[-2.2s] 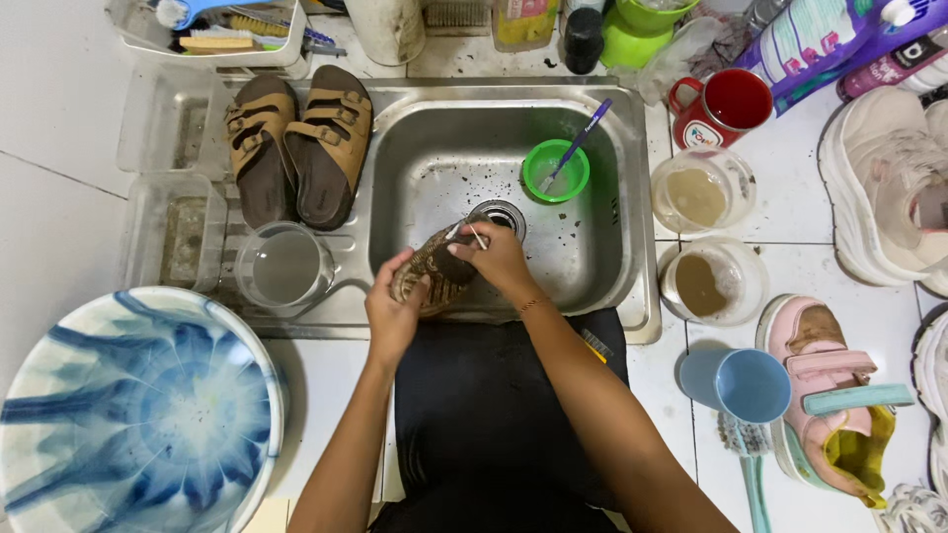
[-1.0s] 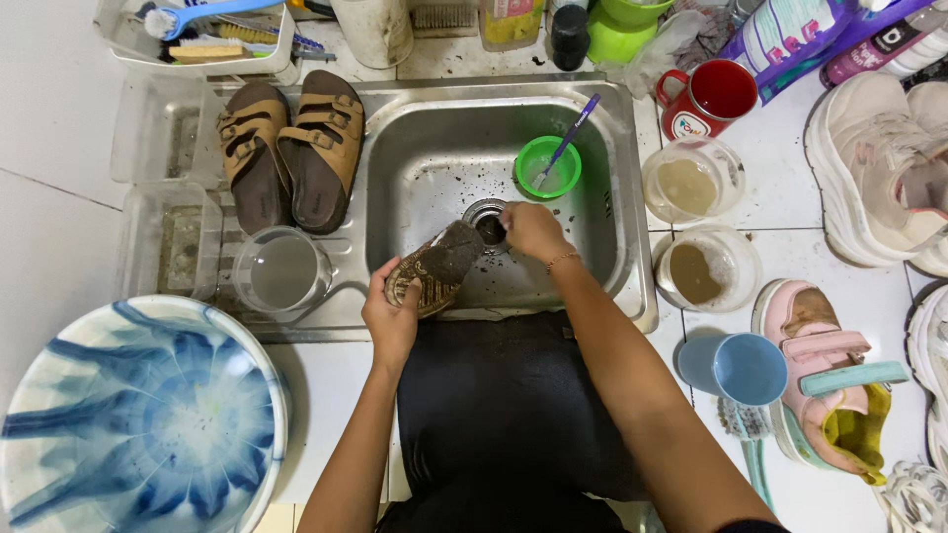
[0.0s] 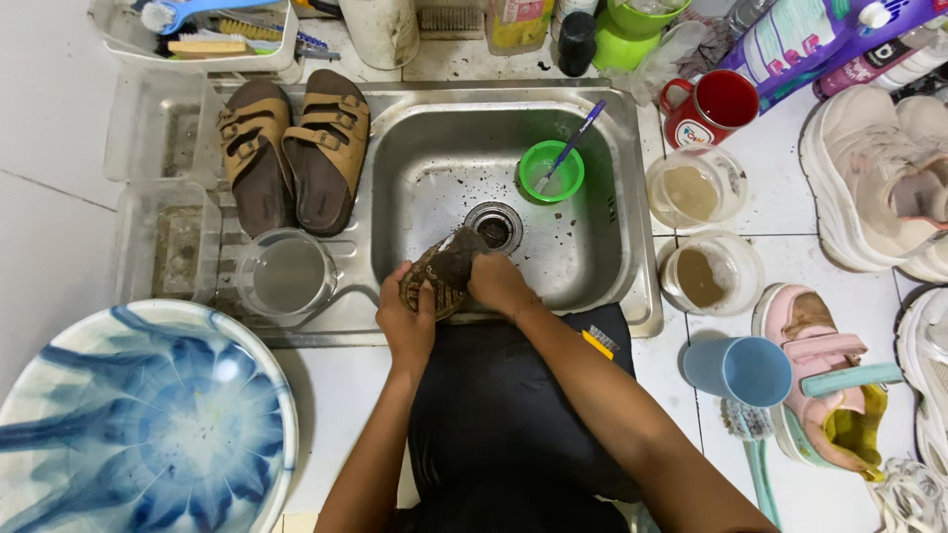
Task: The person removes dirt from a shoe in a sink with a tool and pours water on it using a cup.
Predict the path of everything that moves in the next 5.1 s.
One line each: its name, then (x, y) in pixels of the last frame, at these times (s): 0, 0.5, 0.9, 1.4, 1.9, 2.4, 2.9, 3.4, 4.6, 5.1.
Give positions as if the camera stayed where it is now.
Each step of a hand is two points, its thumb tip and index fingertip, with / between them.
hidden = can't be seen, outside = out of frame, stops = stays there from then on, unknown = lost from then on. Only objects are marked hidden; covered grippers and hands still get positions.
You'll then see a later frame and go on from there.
thin metal scraping tool: hidden hidden hidden hidden hidden hidden hidden (489, 260) (477, 277) (480, 270)
right hand: (475, 274)/(480, 282) (485, 260)/(494, 268) (486, 274)/(498, 287) (470, 280)/(479, 297) (469, 257)/(478, 264) (477, 262)/(483, 256) (481, 259)/(487, 256) (492, 263)/(493, 265) (481, 281)/(484, 292) (482, 278)/(481, 290)

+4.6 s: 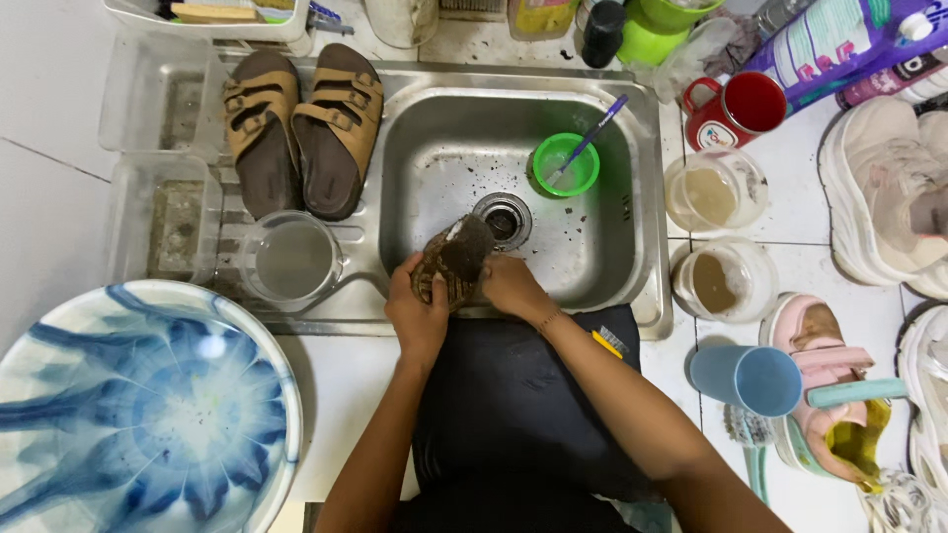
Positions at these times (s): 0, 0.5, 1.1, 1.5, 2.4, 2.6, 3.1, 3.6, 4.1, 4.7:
thin metal scraping tool: (484, 271) (487, 264) (492, 245) (495, 233) (495, 236) (493, 240) (486, 244) (494, 232) hidden hidden
right hand: (488, 276)/(491, 286) (489, 272)/(487, 284) (488, 274)/(494, 282) (496, 248)/(504, 246) (503, 238)/(500, 237) (499, 237)/(494, 238) (491, 256)/(499, 266) (501, 243)/(503, 241) (489, 263)/(494, 265) (490, 246)/(498, 244)

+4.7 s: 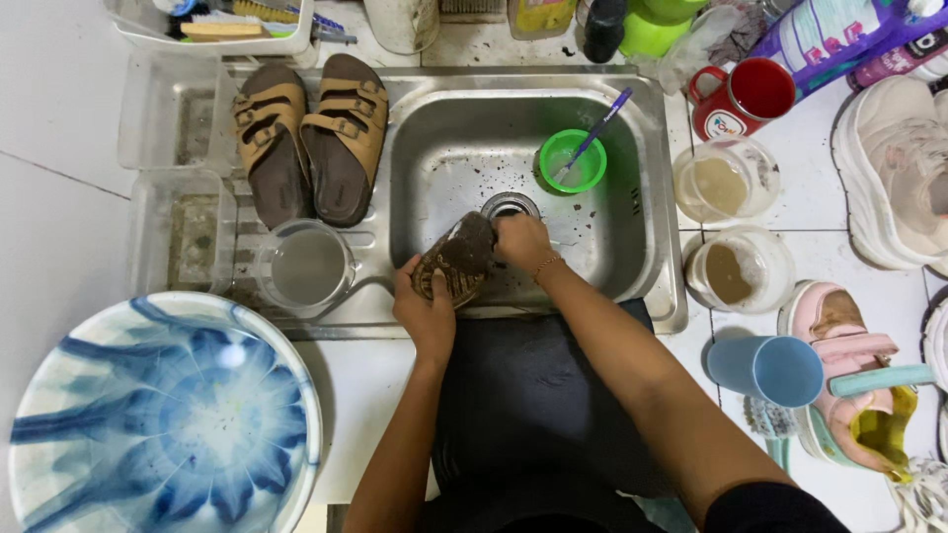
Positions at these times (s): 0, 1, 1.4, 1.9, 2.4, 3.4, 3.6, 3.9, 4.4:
thin metal scraping tool: hidden (538, 238) (541, 236) (491, 240) (485, 264) hidden hidden hidden (485, 281)
right hand: (498, 245)/(506, 242) (495, 230)/(491, 224) (492, 228)/(492, 236) (497, 240)/(501, 249) (480, 261)/(494, 282) (473, 262)/(484, 278) (492, 256)/(509, 265) (491, 279)/(494, 284) (482, 294)/(480, 298)

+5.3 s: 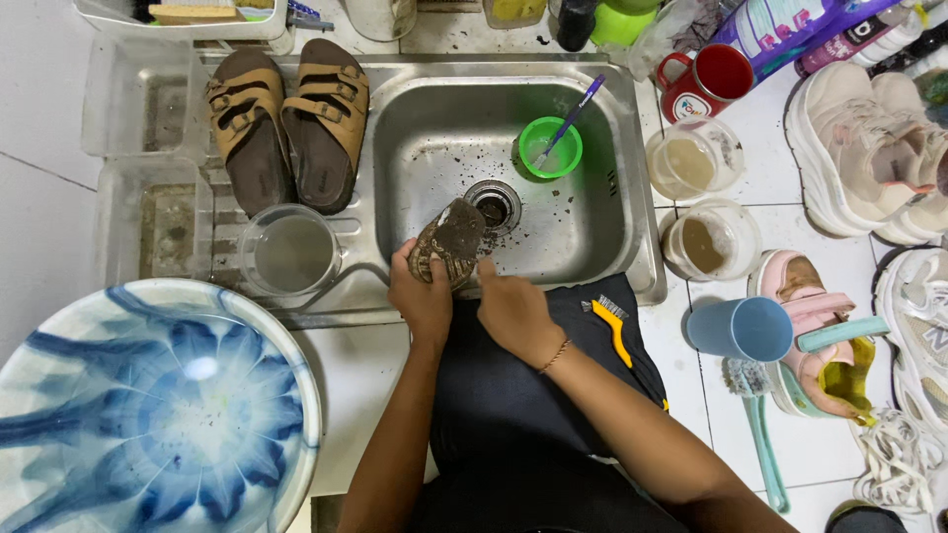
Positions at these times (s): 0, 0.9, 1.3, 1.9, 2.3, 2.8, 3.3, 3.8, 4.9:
right hand: (487, 288)/(487, 276) (479, 262)/(481, 263) (476, 269)/(476, 269) (494, 266)/(497, 273) (486, 280)/(485, 271) (485, 275)/(486, 266) (480, 279)/(480, 278) (466, 268)/(470, 269) (460, 255)/(468, 269)

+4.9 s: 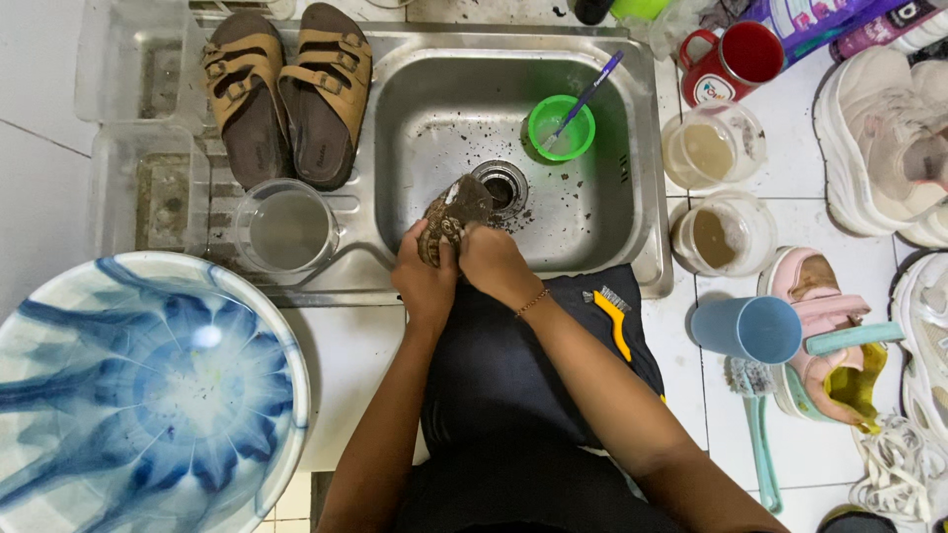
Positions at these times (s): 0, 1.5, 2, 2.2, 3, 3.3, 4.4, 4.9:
right hand: (462, 237)/(469, 251) (458, 233)/(470, 254) (470, 236)/(476, 259) (462, 226)/(468, 248) (464, 233)/(474, 250) (482, 227)/(492, 235) (472, 228)/(479, 239) (493, 220)/(489, 224)

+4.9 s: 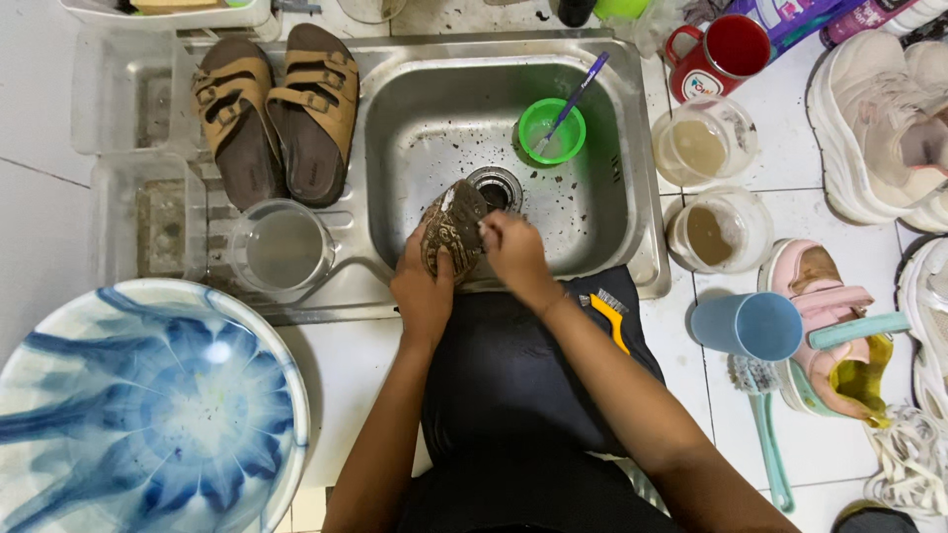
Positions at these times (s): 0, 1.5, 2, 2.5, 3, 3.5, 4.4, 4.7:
thin metal scraping tool: (484, 228) (475, 251) (478, 249) (480, 248) (487, 238) hidden hidden (487, 253)
right hand: (486, 227)/(483, 231) (486, 264)/(476, 260) (474, 237)/(475, 243) (489, 268)/(490, 274) (495, 232)/(495, 245) (483, 254)/(474, 248) (488, 229)/(484, 229) (500, 277)/(493, 272)

